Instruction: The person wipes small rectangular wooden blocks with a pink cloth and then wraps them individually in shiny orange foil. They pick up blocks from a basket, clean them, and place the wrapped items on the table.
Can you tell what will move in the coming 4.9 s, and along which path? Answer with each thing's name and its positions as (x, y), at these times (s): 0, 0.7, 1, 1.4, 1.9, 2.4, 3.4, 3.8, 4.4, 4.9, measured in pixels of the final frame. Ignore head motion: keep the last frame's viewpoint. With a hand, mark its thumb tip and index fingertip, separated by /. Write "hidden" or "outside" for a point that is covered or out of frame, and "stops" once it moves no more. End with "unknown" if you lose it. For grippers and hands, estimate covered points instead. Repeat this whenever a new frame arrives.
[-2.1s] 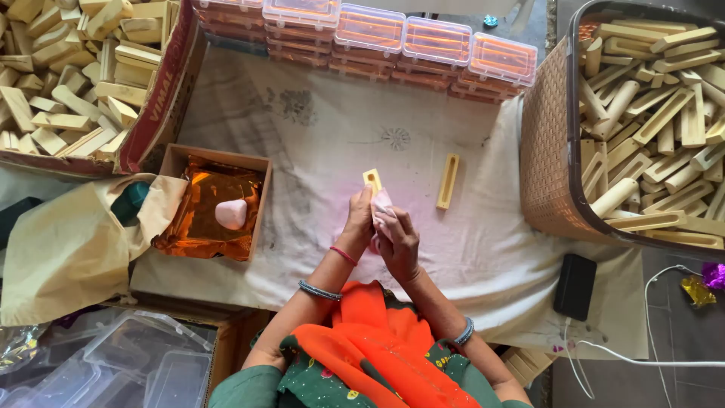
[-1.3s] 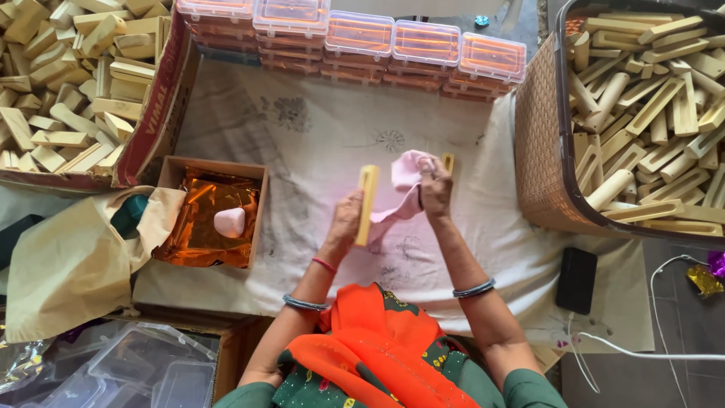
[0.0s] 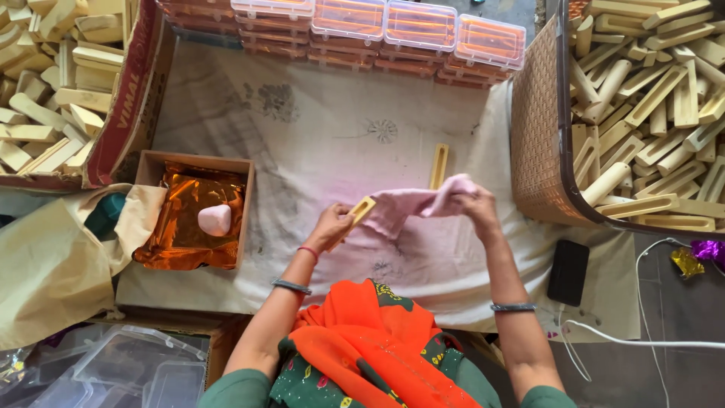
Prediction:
grooved wooden block: (352, 220) (385, 243) (382, 235) (363, 254) (335, 222) (355, 224) (384, 248) (363, 256) (342, 218) (353, 210)
pink cloth: (417, 202) (442, 194) (445, 199) (437, 224) (398, 224) (394, 221) (402, 221) (407, 221) (387, 225) (408, 207)
left hand: (355, 215)/(355, 214) (379, 241)/(381, 240) (377, 231)/(375, 231) (360, 252)/(358, 250) (333, 209)/(342, 212) (354, 212)/(359, 213) (383, 246)/(380, 242) (366, 249)/(367, 250) (334, 211)/(346, 206) (342, 205)/(353, 200)
right hand: (453, 197)/(456, 189) (498, 193)/(500, 189) (501, 191)/(510, 192) (494, 219)/(505, 217) (382, 250)/(393, 220) (408, 242)/(411, 216) (454, 219)/(452, 218) (449, 214)/(455, 212) (403, 220)/(411, 215) (422, 212)/(423, 203)

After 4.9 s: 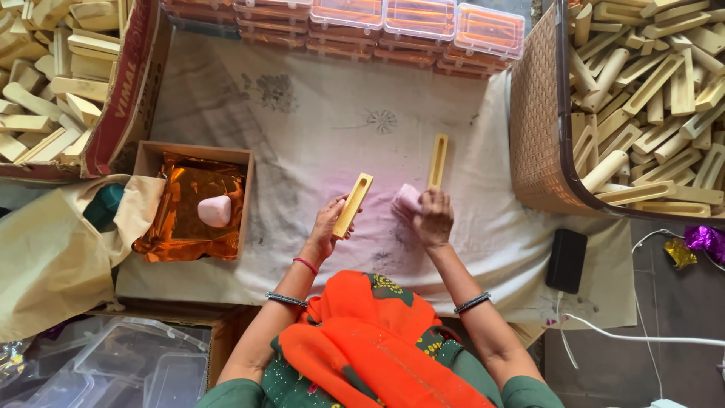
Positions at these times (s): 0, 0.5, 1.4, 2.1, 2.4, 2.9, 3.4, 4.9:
grooved wooden block: (352, 205) (357, 205) (370, 204) (374, 192) (378, 205) (374, 202) (381, 184) (374, 181)
pink cloth: (408, 202) (397, 210) (380, 215) (366, 222) (401, 177) (394, 193) (376, 215) (382, 214)
left hand: (341, 200)/(353, 195) (342, 196)/(357, 198) (358, 197)/(376, 214) (341, 188)/(373, 184) (361, 195)/(385, 203) (364, 192)/(380, 208) (369, 186)/(380, 199) (370, 183)/(379, 202)
right hand: (422, 207)/(424, 198) (403, 223)/(412, 195) (379, 232)/(364, 220) (375, 233)/(371, 213) (397, 184)/(403, 170) (397, 207)/(389, 191) (382, 225)/(378, 198) (384, 220)/(387, 210)

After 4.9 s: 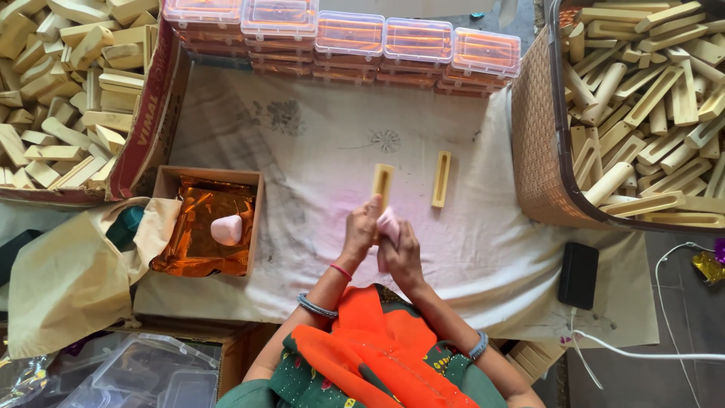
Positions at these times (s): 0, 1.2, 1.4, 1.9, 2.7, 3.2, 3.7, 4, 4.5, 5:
grooved wooden block: (379, 195) (382, 216) (375, 195) (382, 209) (381, 213) (380, 214) (366, 201) (380, 210) (360, 203) (327, 190)
pink cloth: (387, 227) (390, 190) (377, 228) (394, 210) (408, 186) (405, 187) (391, 216) (386, 199) (392, 226) (453, 199)
left hand: (376, 197)/(385, 216) (375, 197)/(389, 213) (360, 190)/(382, 198) (373, 197)/(388, 204) (376, 206)/(389, 212) (376, 207)/(388, 215) (355, 192)/(370, 200) (359, 196)/(383, 214) (361, 197)/(362, 208) (314, 196)/(302, 191)
right hand: (390, 232)/(393, 223) (381, 199)/(395, 178) (375, 242)/(374, 222) (389, 222)/(394, 202) (406, 202)/(403, 190) (402, 201)/(398, 191) (392, 230)/(391, 223) (382, 216)/(382, 199) (391, 242)/(386, 225) (451, 200)/(458, 190)

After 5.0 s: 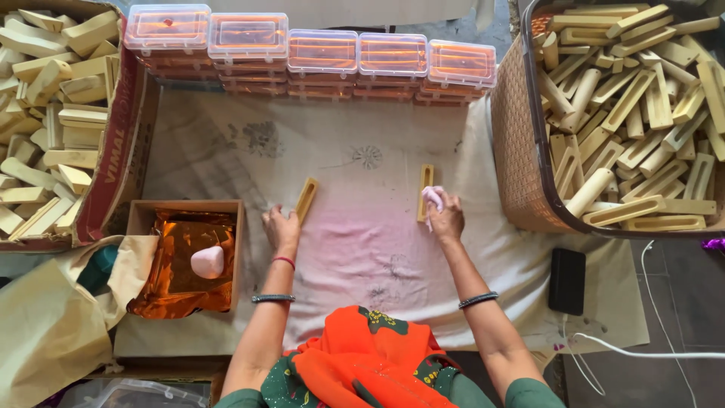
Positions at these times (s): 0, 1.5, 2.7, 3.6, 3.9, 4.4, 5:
grooved wooden block: (425, 193) (369, 214) (396, 210) (396, 238) (400, 242) (402, 225) (364, 226)
pink cloth: (432, 202) (394, 210) (386, 215) (427, 201) (433, 213) (440, 197) (380, 265)
left hand: (291, 209)/(278, 205) (372, 243)/(365, 234) (379, 229)/(387, 234) (380, 224)/(389, 244) (380, 224)/(389, 242) (395, 218)/(399, 229) (373, 219)/(375, 211)
right hand: (429, 202)/(436, 192) (386, 220)/(385, 218) (384, 224)/(383, 209) (422, 198)/(435, 189) (433, 211)/(445, 203) (456, 192)/(444, 192) (381, 268)/(379, 256)

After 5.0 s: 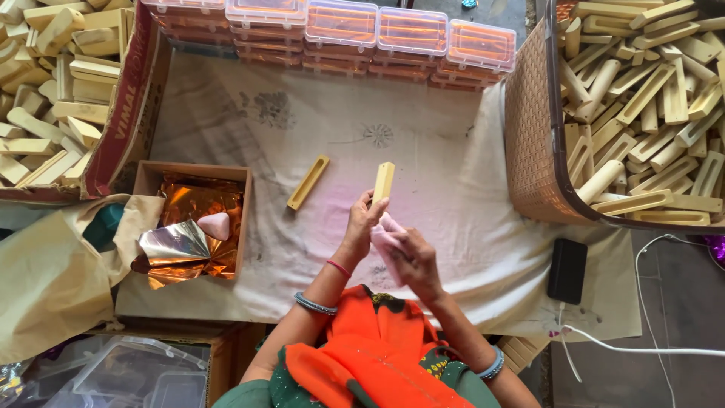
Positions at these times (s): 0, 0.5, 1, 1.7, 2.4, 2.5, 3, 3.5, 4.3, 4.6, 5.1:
grooved wooden block: (382, 194) (384, 204) (378, 205) (382, 203) (377, 198) (375, 195) (381, 190) (386, 201) (390, 214) (394, 199) (381, 193)
pink cloth: (389, 243) (410, 176) (393, 196) (410, 184) (391, 207) (385, 217) (372, 216) (421, 165) (408, 181) (413, 175) (387, 246)
left hand: (384, 198)/(385, 192) (378, 196)/(387, 214) (371, 196)/(386, 212) (373, 194)/(383, 215) (368, 186)/(387, 200) (366, 184)/(384, 203) (348, 181)/(385, 194) (382, 189)/(389, 212) (389, 196)/(401, 218) (387, 194)/(394, 199) (377, 193)/(383, 188)
right hand: (389, 246)/(389, 234) (400, 194)/(401, 185) (387, 207)/(389, 195) (404, 189)/(408, 177) (385, 211)/(388, 195) (380, 223)/(384, 209) (373, 232)/(369, 217) (431, 161)/(424, 150) (406, 170)/(406, 164) (412, 171)/(417, 168) (385, 248)/(387, 240)

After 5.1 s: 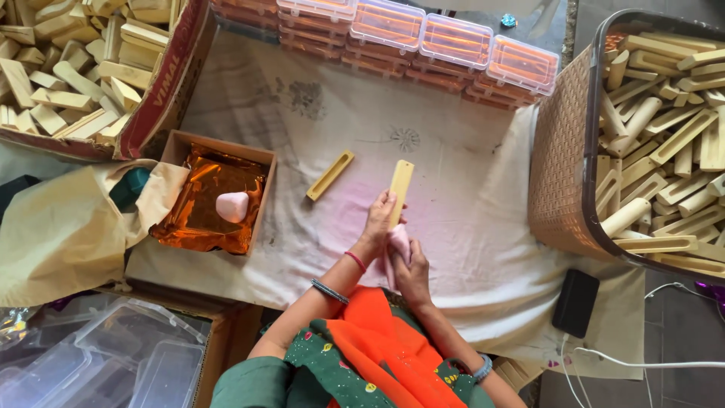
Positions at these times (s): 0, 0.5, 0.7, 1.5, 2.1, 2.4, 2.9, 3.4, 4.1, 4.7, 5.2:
grooved wooden block: (330, 175) (330, 175) (330, 175) (370, 184) (375, 185) (366, 185) (363, 185) (363, 187) (417, 174) stops
grooved wooden block: (398, 195) (421, 191) (419, 191) (422, 204) (429, 234) (383, 185) (368, 181) (368, 182) (420, 168) stops
pink cloth: (398, 248) (488, 264) (504, 251) stops
left hand: (394, 194)/(400, 191) (404, 204)/(420, 180) (370, 190)/(362, 164) (351, 196)/(350, 176) (348, 197)/(344, 174) (345, 200)/(342, 174) (343, 201)/(345, 174) (344, 203)/(347, 176) (343, 204)/(345, 186) (205, 251)/(185, 229) (213, 247)/(215, 239)
right hand: (395, 250)/(398, 243) (482, 259)/(492, 254) (495, 248)/(510, 239) (431, 208)/(428, 195) (430, 245)/(437, 242) (388, 199)/(391, 177) (376, 196)/(371, 176) (378, 197)/(370, 177) (423, 179)/(426, 159) (366, 182)/(371, 154) (309, 216)/(304, 193)

